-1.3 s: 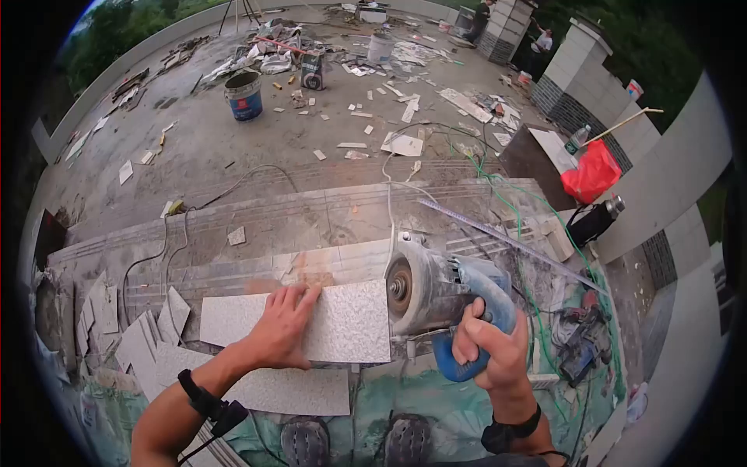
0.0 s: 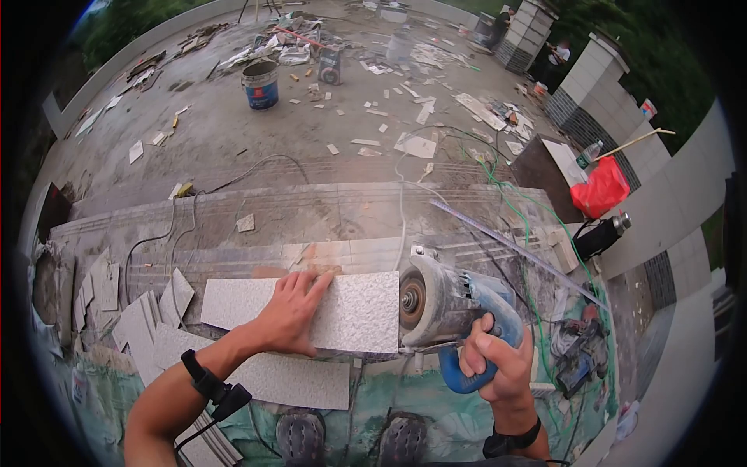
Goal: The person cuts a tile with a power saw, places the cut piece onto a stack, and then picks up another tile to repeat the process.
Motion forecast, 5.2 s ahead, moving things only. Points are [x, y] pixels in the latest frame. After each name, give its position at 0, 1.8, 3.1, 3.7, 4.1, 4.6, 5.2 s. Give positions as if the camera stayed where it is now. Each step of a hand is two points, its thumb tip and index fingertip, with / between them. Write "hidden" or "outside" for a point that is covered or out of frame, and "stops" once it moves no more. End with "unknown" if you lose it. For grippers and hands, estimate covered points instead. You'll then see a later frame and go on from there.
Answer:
blue-handled power saw: [461, 306] hidden [456, 318] [476, 305] [477, 307] [472, 318] [472, 320]
long white textured tile: [306, 311] [299, 304] [152, 149] [112, 428] [161, 459] outside outside
left hand: [313, 349]/[328, 274] [315, 339]/[330, 263] [171, 233]/[143, 64] [137, 430]/[100, 410] [175, 451]/[143, 448] [232, 394]/[218, 355] [286, 411]/[320, 358]

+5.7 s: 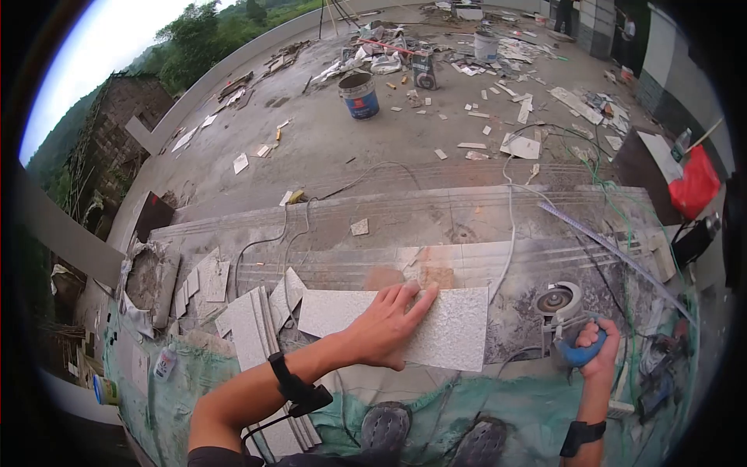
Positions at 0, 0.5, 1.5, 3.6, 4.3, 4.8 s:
blue-handled power saw: [567, 323] [571, 304] [567, 289] [560, 297] [559, 301] [557, 304]
right hand: [603, 317]/[596, 320] [612, 338]/[609, 319] [587, 329]/[590, 316] [580, 338]/[584, 318] unknown

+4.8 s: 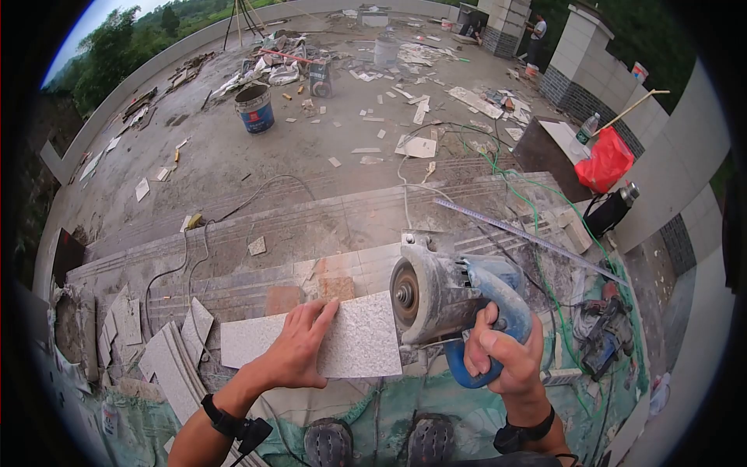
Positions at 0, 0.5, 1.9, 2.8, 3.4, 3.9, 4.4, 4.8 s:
blue-handled power saw: [456, 300] [456, 303] [452, 313] [451, 318] [449, 320] stops
long white textured tile: [315, 340] [316, 341] [312, 334] [310, 330] [307, 329] [303, 327] stops
left hand: [322, 379]/[335, 301] [324, 379]/[337, 303] [323, 371]/[336, 295] [321, 368]/[333, 290] [320, 364]/[332, 286] [320, 364]/[331, 284] unknown
right hand: [488, 337]/[488, 315] [488, 336]/[486, 313] [487, 345]/[488, 325] [486, 348]/[486, 330] [488, 352]/[485, 328] stops

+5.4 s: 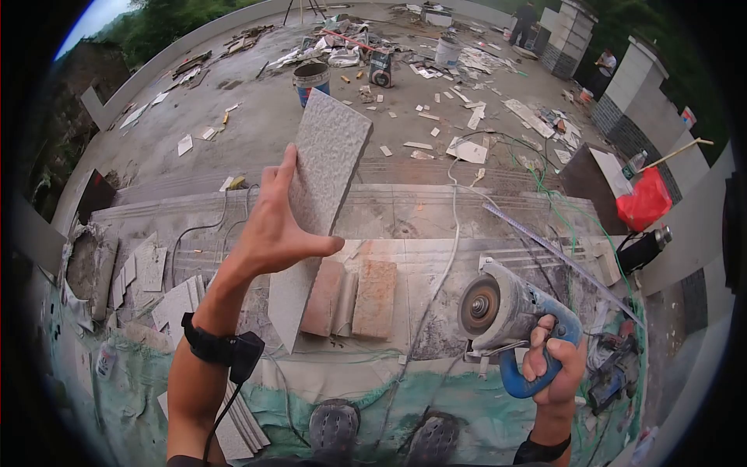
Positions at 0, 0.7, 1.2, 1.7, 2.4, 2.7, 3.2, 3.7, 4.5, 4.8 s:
blue-handled power saw: [516, 319] [513, 318] [498, 319] [499, 323] [531, 313] [530, 308] [530, 296] stops
long white textured tile: [313, 204] [303, 288] [313, 300] [306, 298] [345, 337] [354, 322] [359, 321] stops
left hand: [331, 249]/[302, 154] [278, 237]/[230, 264] [288, 271]/[250, 259] [303, 334]/[344, 293] [349, 366]/[370, 303] [351, 358]/[368, 289] [350, 358]/[359, 284] [349, 359]/[359, 285] stops
right hand: [555, 341]/[547, 319] [554, 332]/[547, 316] [537, 326]/[528, 317] [542, 333]/[535, 319] [579, 334]/[568, 315] [571, 338]/[567, 323] [557, 331]/[556, 313] [553, 328]/[552, 310] stops

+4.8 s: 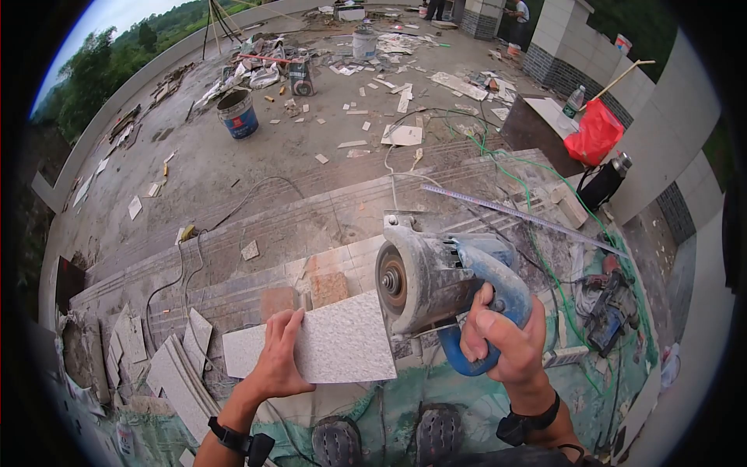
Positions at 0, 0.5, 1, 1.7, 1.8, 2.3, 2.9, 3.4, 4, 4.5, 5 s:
blue-handled power saw: [449, 283] [449, 285] [450, 288] [446, 295] [447, 296] [445, 301] [446, 306] [446, 307] [444, 311] stops
long white textured tile: [310, 344] [312, 344] [313, 344] [312, 341] [312, 340] [312, 340] [309, 336] [309, 335] [309, 331] stops
left hand: [315, 380]/[302, 311] [316, 380]/[304, 312] [317, 379]/[304, 310] [317, 377]/[303, 308] [317, 376]/[302, 307] [316, 376]/[303, 308] [317, 371]/[301, 303] [317, 371]/[301, 301] [315, 367]/[301, 298] stops
right hand: [485, 315]/[482, 293] [487, 315]/[482, 294] [487, 319]/[482, 294] [488, 324]/[483, 300] [489, 325]/[484, 301] [484, 330]/[479, 306] [487, 334]/[483, 309] [486, 334]/[480, 309] [489, 338]/[482, 314] [489, 339]/[484, 317] unknown

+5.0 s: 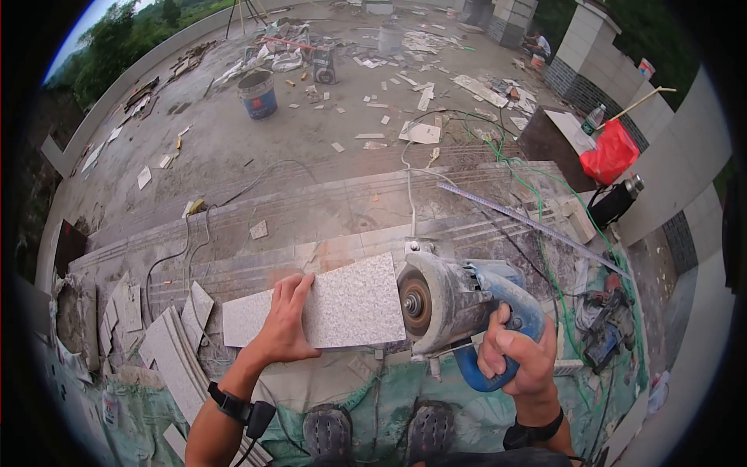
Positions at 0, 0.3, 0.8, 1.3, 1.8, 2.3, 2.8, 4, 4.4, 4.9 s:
blue-handled power saw: [464, 307] [464, 309] [465, 312] [493, 293] [504, 300] [511, 296] [514, 297] [507, 299] stops
long white textured tile: [316, 309] [316, 308] [315, 302] [298, 292] [71, 302] [184, 466] outside [170, 455] [170, 455] hidden
long white textured tile: [175, 374] [175, 374] [175, 374] [175, 374] [175, 374] [175, 374] [175, 374] [155, 301] [195, 281] [212, 280]
left hand: [318, 347]/[312, 274] [319, 346]/[312, 274] [318, 340]/[310, 267] [301, 332]/[279, 249] [110, 308]/[75, 250] [193, 457]/[161, 457] [188, 433]/[167, 445] [152, 235]/[132, 235] [214, 213]/[169, 211] [239, 238]/[188, 210]

